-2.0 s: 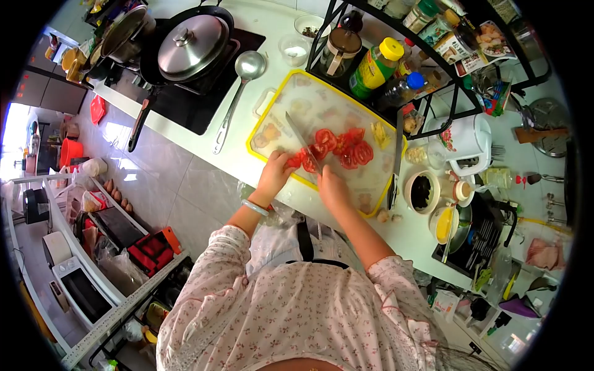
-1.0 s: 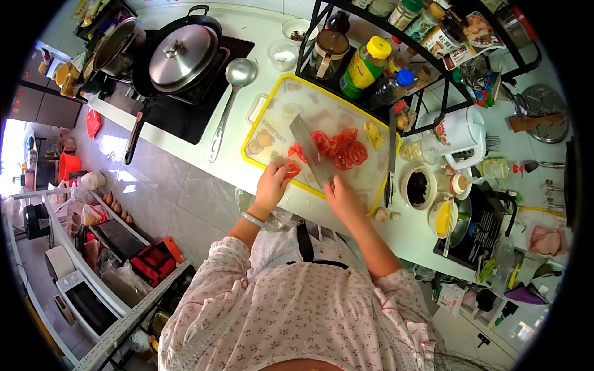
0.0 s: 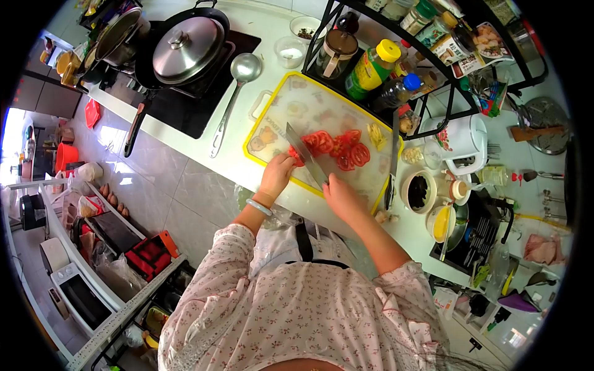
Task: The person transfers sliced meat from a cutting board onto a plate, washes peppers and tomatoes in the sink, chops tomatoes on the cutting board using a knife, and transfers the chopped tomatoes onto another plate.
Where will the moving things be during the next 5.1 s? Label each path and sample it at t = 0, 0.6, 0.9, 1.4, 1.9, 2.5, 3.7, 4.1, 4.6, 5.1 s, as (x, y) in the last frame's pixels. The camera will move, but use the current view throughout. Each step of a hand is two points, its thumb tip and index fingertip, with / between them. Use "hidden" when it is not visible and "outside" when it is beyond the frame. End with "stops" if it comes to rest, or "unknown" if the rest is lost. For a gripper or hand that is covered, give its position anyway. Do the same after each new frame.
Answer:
cleaver with wooden handle: (306, 156) (318, 143) (365, 162) (345, 171) (313, 162) (317, 158) (308, 133) (309, 157) (307, 143) (326, 166)
left hand: (287, 153)/(287, 148) (293, 153)/(290, 139) (322, 140)/(321, 114) (314, 130)/(309, 108) (274, 140)/(266, 119) (290, 154)/(289, 134) (294, 152)/(291, 135) (290, 152)/(289, 136) (287, 150)/(291, 131) (295, 154)/(293, 140)
right hand: (318, 172)/(325, 172) (320, 162)/(326, 165) (358, 178)/(362, 185) (343, 188)/(348, 192) (317, 174)/(323, 176) (322, 172)/(330, 174) (311, 148)/(319, 150) (319, 171)/(326, 172) (316, 160)/(324, 161) (331, 181)/(340, 185)

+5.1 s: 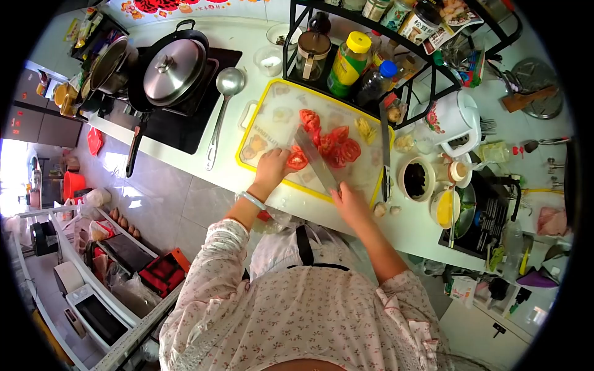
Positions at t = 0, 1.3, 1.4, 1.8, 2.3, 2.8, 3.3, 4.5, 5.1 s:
cleaver with wooden handle: (317, 162) (286, 145) (295, 140) (380, 167) (370, 173) (304, 173) (318, 153) (297, 151) (316, 154)
left hand: (286, 155)/(283, 142) (285, 152)/(283, 145) (286, 151)/(285, 143) (331, 124)/(328, 108) (324, 116)/(325, 109) (248, 127)/(246, 121) (288, 145)/(285, 138) (284, 149)/(280, 148) (288, 162)/(285, 160)
right hand: (324, 176)/(334, 179) (296, 156)/(304, 156) (304, 155)/(312, 157) (373, 185)/(375, 191) (369, 191)/(372, 199) (320, 180)/(327, 181) (328, 164)/(334, 165) (306, 163)/(313, 163) (321, 171)/(328, 174)

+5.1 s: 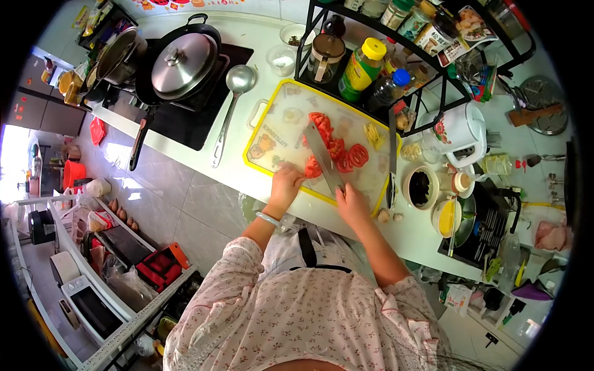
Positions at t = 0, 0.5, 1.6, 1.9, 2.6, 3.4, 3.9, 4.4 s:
cleaver with wooden handle: (324, 159) (313, 151) (389, 177) (381, 180) (323, 163) (302, 136) (296, 140) (294, 142)
cut tomato pieces: (329, 148) (329, 147) (322, 149) (323, 146) (328, 146) (322, 140) stops
left hand: (295, 165)/(293, 162) (303, 167)/(300, 166) (355, 154)/(359, 131) (351, 149)/(357, 130) (283, 155)/(275, 140) (284, 143)/(279, 128) (282, 144)/(279, 128) (277, 146)/(275, 132)
right hand: (328, 176)/(334, 179) (319, 168)/(327, 171) (385, 189)/(385, 195) (378, 193)/(379, 201) (331, 175)/(337, 178) (306, 153)/(312, 156) (302, 154)/(308, 156) (300, 156)/(308, 156)

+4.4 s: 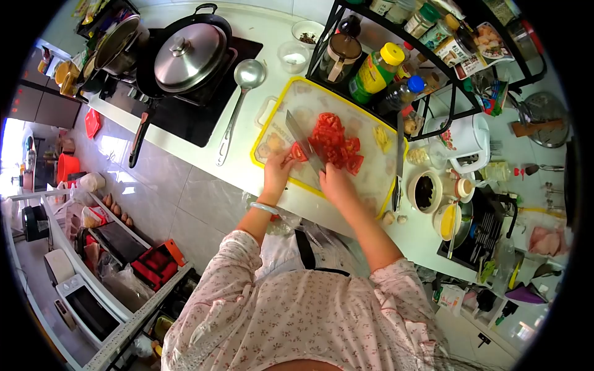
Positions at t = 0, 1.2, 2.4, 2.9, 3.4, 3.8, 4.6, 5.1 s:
cleaver with wooden handle: (305, 144) (325, 145) (310, 150) (378, 174) (370, 184) (375, 183) (360, 186) (372, 183)
left hand: (287, 147)/(285, 132) (284, 140)/(292, 122) (295, 154)/(294, 140) (342, 172)/(342, 154) (350, 164)/(354, 154) (345, 168)/(347, 159) (338, 171)/(338, 166) (313, 166)/(308, 141)
right hand: (311, 158)/(319, 159) (327, 163)/(335, 166) (314, 166)/(321, 167) (374, 190)/(379, 197) (367, 196)/(370, 200) (374, 199)/(377, 203) (358, 199)/(362, 202) (361, 196)/(365, 197)

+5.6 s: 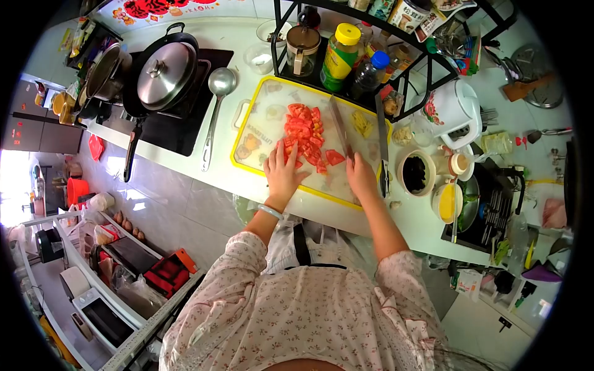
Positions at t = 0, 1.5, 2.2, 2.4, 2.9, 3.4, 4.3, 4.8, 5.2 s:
cleaver with wooden handle: (341, 128) (286, 128) (344, 161) (318, 143) (332, 136) (341, 151) stops
cut tomato pieces: (305, 134) (305, 134) (305, 134) (293, 138) stops
pull-out dish rack drawer: hidden hidden hidden hidden hidden (325, 224) (319, 245) (300, 259) (296, 254)
left hand: (297, 159)/(288, 129) (263, 130)/(259, 118) (278, 159)/(274, 132) (278, 150)/(274, 126) (278, 194)/(279, 187) (310, 211)/(313, 200) (297, 243)/(297, 242) (282, 275)/(284, 278) (284, 277)/(287, 282)
right hand: (339, 145)/(344, 146) (291, 142)/(298, 144) (333, 173)/(338, 177) (308, 157)/(315, 161) (334, 152)/(344, 139) (380, 230)/(383, 225) (363, 268)/(364, 266) (306, 238)/(318, 223) (294, 208)/(310, 195)

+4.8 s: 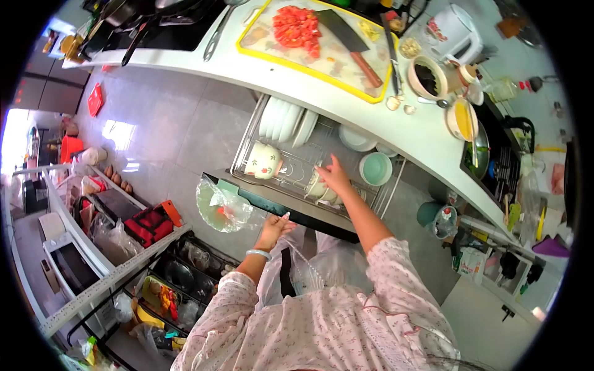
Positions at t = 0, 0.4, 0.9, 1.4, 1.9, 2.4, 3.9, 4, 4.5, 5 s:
cleaver with wooden handle: (346, 37) (346, 37) (346, 37) (346, 37) (346, 26) (345, 29) (358, 66) (342, 60) (322, 50) (311, 39)
white plate with blue and yellow rim: (305, 128) (310, 126) (338, 181) (348, 147) (228, 72) (222, 41) (211, 40) (211, 39) (210, 24) (210, 23)
pull-out dish rack drawer: (302, 184) (296, 181) (301, 158) (403, 160) hidden hidden hidden hidden hidden hidden
left hand: (278, 199)/(281, 205) (281, 204)/(284, 213) (287, 181)/(289, 190) (282, 127)/(298, 126) (190, 77)/(192, 73) (191, 46)/(195, 43) (189, 36)/(193, 38) (189, 36)/(194, 38) (236, 32)/(232, 16) (304, 24)/outside
right hand: (310, 153)/(324, 139) (296, 122)/(315, 111) (358, 173)/(350, 167) (376, 145)/(362, 127) (350, 60)/(354, 39) (355, 66)/(360, 45) (349, 87)/(345, 95) (332, 81)/(331, 89) (300, 68)/(301, 75) (287, 59)/(287, 65)

